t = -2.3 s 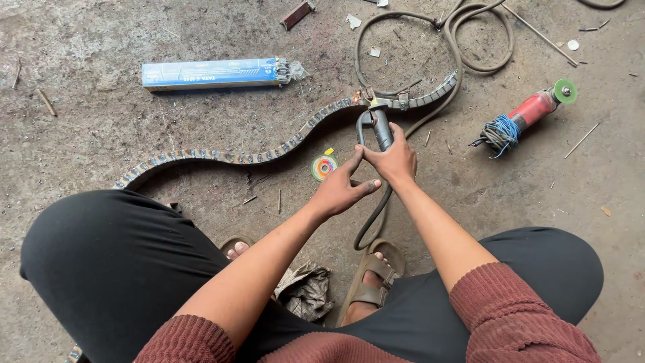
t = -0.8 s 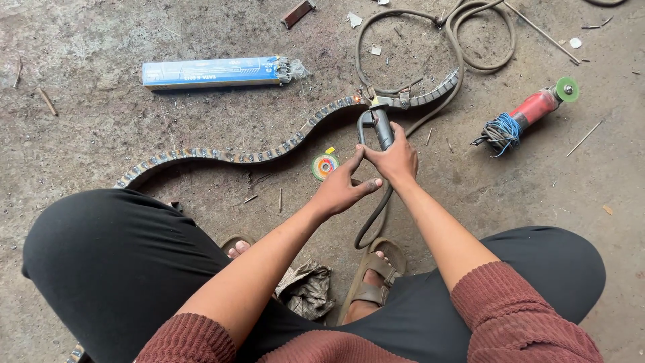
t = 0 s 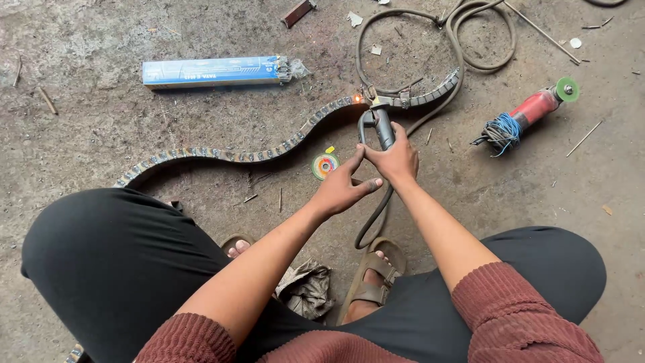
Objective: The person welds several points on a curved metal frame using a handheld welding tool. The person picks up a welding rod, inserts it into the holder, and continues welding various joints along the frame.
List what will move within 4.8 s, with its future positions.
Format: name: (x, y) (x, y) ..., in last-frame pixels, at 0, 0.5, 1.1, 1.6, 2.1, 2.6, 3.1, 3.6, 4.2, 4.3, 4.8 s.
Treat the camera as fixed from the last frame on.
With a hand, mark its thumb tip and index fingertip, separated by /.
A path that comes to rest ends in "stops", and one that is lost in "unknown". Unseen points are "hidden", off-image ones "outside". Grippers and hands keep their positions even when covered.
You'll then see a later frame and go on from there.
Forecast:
black welding electrode holder: (382, 125) (382, 125) (383, 126) (382, 127) (445, 97) (528, 134) outside outside outside outside (499, 102)
left hand: (381, 183)/(361, 142) (382, 184)/(361, 144) (384, 183)/(361, 142) (384, 184)/(361, 144) (356, 262)/(361, 214) (325, 291)/(330, 280) (388, 314)/(396, 287) outside outside outside (378, 315)/(376, 295)
right hand: (360, 147)/(395, 122) (361, 148)/(396, 123) (362, 148)/(396, 123) (361, 149)/(397, 124) (410, 114)/(460, 100) (489, 143)/(526, 135) outside outside outside outside (476, 157)/(512, 64)

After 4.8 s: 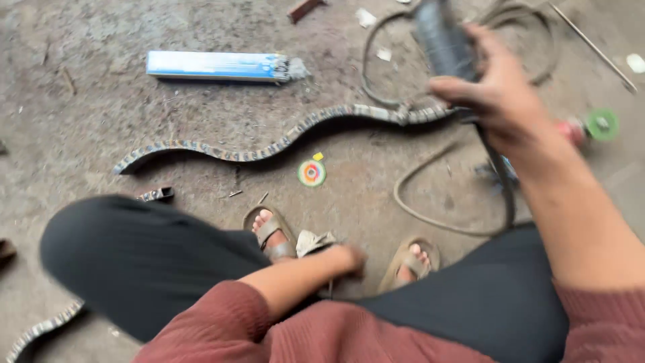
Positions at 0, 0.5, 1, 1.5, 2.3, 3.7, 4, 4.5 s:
black welding electrode holder: (446, 48) (402, 104) (365, 85) (360, 84) (422, 55) (369, 106) stops
left hand: (364, 279)/(362, 263) (369, 111)/(376, 120) (353, 105)/(351, 105) (349, 105)/(345, 108) (541, 217)/(511, 214) (352, 123)/(352, 122) stops
right hand: (431, 88)/(456, 23) (384, 114)/(401, 108) (352, 108)/(375, 78) (356, 107)/(371, 75) (408, 74)/(429, 58) (354, 127)/(380, 92) (351, 124)/(375, 90) (351, 125)/(374, 93)

